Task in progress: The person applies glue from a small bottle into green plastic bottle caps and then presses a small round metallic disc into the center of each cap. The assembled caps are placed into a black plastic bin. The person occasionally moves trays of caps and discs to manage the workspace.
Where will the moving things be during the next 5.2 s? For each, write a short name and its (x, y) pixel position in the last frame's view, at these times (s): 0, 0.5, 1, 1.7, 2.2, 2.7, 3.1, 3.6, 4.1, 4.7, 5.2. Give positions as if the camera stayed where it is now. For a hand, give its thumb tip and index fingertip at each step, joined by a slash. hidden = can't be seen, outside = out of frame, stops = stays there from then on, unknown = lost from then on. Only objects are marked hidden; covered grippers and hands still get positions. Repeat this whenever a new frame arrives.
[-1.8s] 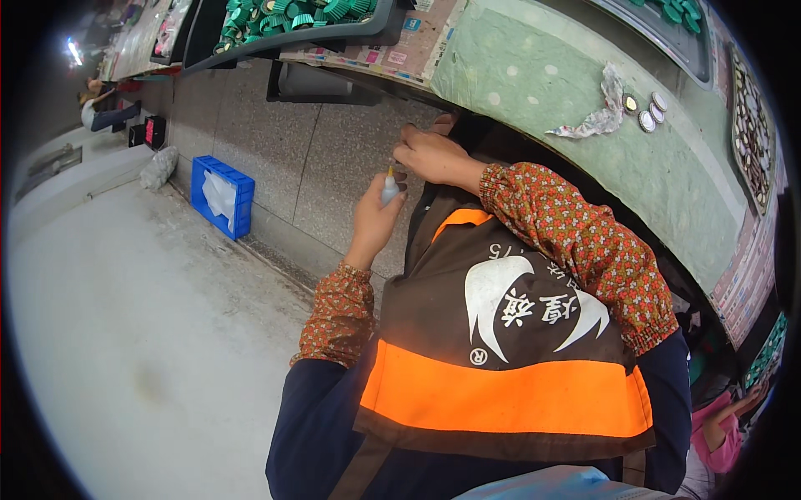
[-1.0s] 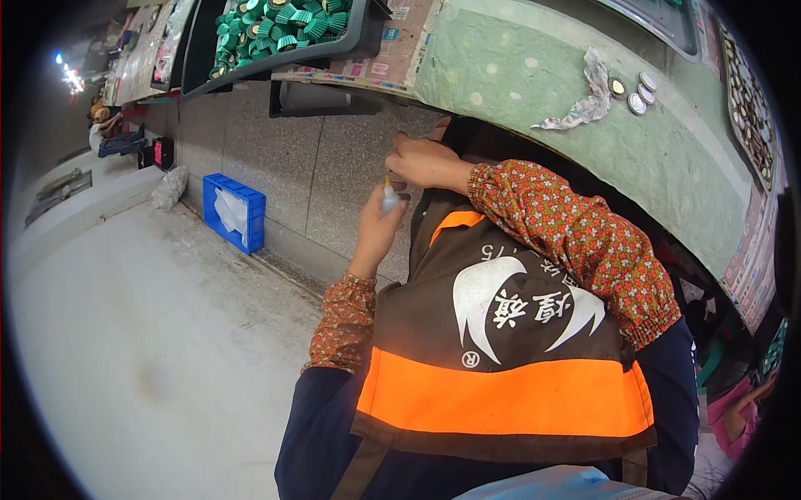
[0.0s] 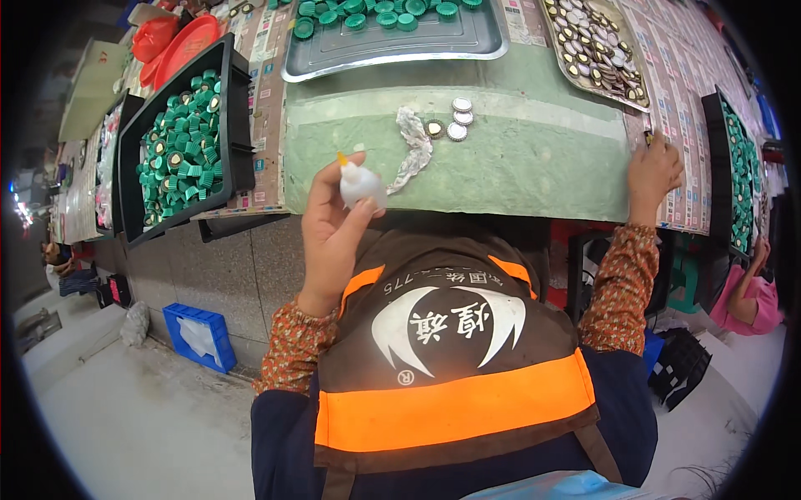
small glue bottle with yellow nozzle: (359, 184) (347, 165) (462, 144) (549, 75) (539, 74) (660, 167) (707, 214) (644, 140) (538, 66) (553, 64) (565, 82)
crumpled white rag: (414, 150) (414, 163) (521, 139) (623, 128) stops
blue and yellow utility knife: (648, 137) (654, 153) stops
steel tray of green caps: (393, 25) (393, 25) (393, 25) (397, 32) (395, 38) (515, 90) (609, 88) (555, 54) (396, 40) (391, 47) (391, 47)
empty tray with beige lining: hidden hidden hidden hidden hidden (375, 26) (407, 21) (164, 58) (94, 220) (157, 83) (190, 59)
left hand: (365, 202)/(351, 160) (355, 180)/(337, 142) (463, 167)/(448, 110) (293, 65)/(279, 60) (296, 72)/(286, 85) (307, 85)/(299, 86) (356, 65)/(356, 66) (110, 194)/(110, 171) (106, 276)/(104, 269) (110, 149)/(120, 138) (120, 110)/(123, 115)
right hand: (646, 142)/(655, 128) (430, 181)/(415, 165) (552, 155)/(557, 117) (524, 70)/(530, 60) (515, 75)/(523, 66) (645, 160)/(647, 145) (694, 207)/(696, 191) (664, 152)/(667, 139) (515, 60)/(525, 56) (529, 58)/(534, 60) (535, 73)/(540, 74)

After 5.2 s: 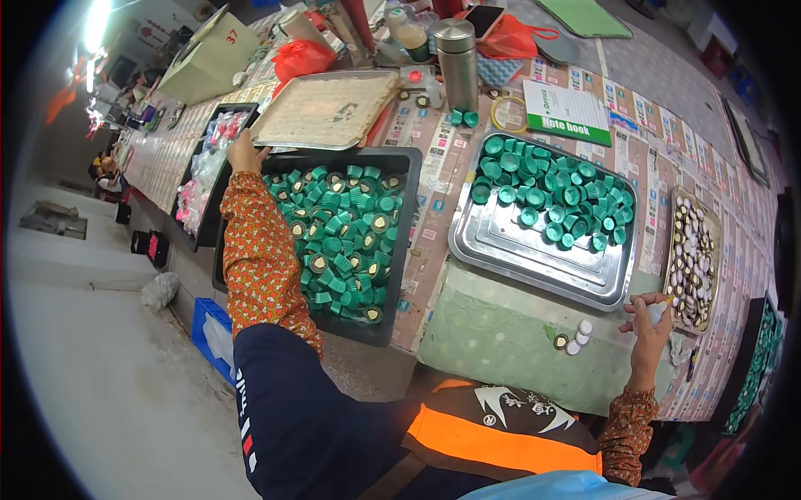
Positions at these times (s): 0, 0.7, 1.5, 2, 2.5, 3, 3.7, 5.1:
small glue bottle with yellow nozzle: (656, 311) (648, 321) (619, 331) (605, 347) (565, 360) (596, 352) (583, 373) (573, 410)
green fluted plastic cap: hidden hidden hidden hidden (554, 289) (552, 322) (560, 377) (537, 366)
small bunch of green caps: hidden hidden hidden hidden (545, 271) (544, 284) (543, 303) (543, 303)
left hand: (238, 128)/(238, 133) (472, 127)/(466, 109) (601, 244)/(611, 220) (583, 261)/(590, 243) (540, 308)/(554, 306) (540, 315)/(552, 311) (552, 385)/(561, 357) (530, 361)/(543, 347)
right hand: (640, 298)/(642, 296) (632, 311)/(637, 306) (602, 327)/(610, 317) (587, 347)/(594, 332) (555, 357)/(563, 342) (581, 352)/(589, 336) (565, 377)/(569, 369) (559, 413)/(570, 397)

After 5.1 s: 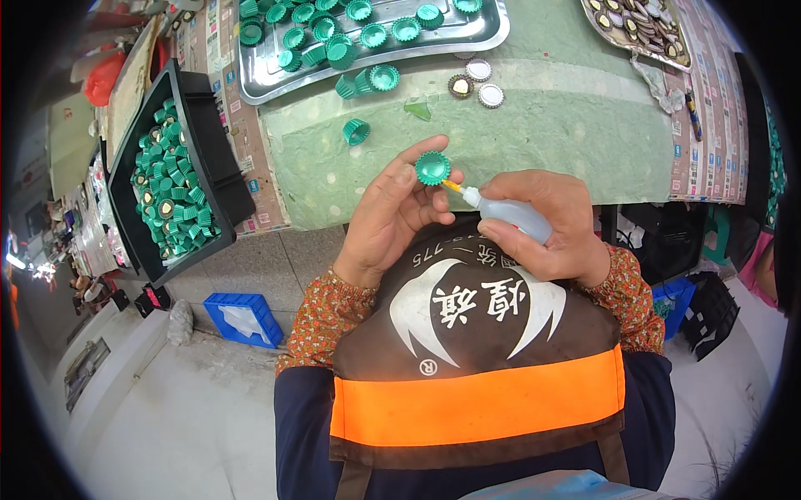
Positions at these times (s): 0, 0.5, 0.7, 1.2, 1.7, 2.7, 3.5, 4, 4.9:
small glue bottle with yellow nozzle: (511, 216) (503, 219) (505, 218) (559, 124) (576, 95) (525, 129) (655, 123) (477, 173) (575, 139)
crumpled white rag: (658, 86) (658, 86) (658, 86) (658, 86) (658, 86) (658, 86) (641, 88) (427, 154) (403, 156)
green fluted plastic cap: (433, 167) (439, 174) (439, 175) (426, 172) (419, 170) (314, 105) (343, 143) (387, 134) (500, 176)
left hand: (405, 165)/(436, 140) (413, 170)/(442, 148) (414, 172)/(444, 153) (399, 176)/(423, 166) (419, 187)/(400, 157) (306, 117)/(311, 92) (331, 155)/(339, 124) (383, 146)/(385, 111) (485, 190)/(514, 158)
right hand: (490, 228)/(490, 194) (484, 225)/(488, 203) (485, 225)/(488, 201) (553, 132)/(557, 92) (568, 106)/(575, 75) (532, 146)/(520, 107) (627, 114)/(638, 108) (442, 142)/(443, 137) (560, 149)/(559, 102)

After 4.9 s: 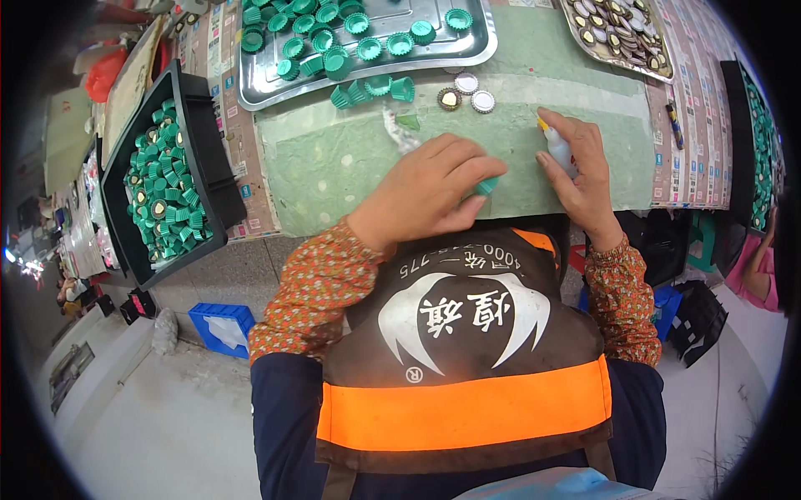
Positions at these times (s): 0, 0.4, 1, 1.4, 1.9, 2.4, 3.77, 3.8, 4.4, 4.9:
small glue bottle with yellow nozzle: (558, 150) (486, 166) (457, 173) stops
green fluted plastic cap: (486, 185) (388, 219) (323, 133) (365, 152) (385, 162) (399, 170) (407, 193) stops
brown disc with gold heart: (449, 99) (449, 99) (449, 99) (460, 113) (524, 135) (508, 133) (412, 192) (412, 192) (410, 198) (405, 199)
left hand: (472, 199)/(499, 168) (388, 225)/(400, 190) (320, 145)/(329, 108) (344, 161)/(373, 125) (362, 170)/(393, 136) (383, 185)/(400, 145) (389, 181)/(423, 166) (390, 181)/(423, 167) (408, 198)/(409, 177) (398, 199)/(398, 182)
right hand: (544, 160)/(544, 115) (479, 183)/(467, 143) (471, 136)/(463, 110) (486, 124)/(466, 104) (547, 149)/(547, 127) (512, 155)/(515, 125) (434, 214)/(423, 182) (433, 216)/(424, 184) (432, 207)/(431, 182) (418, 211)/(432, 197)

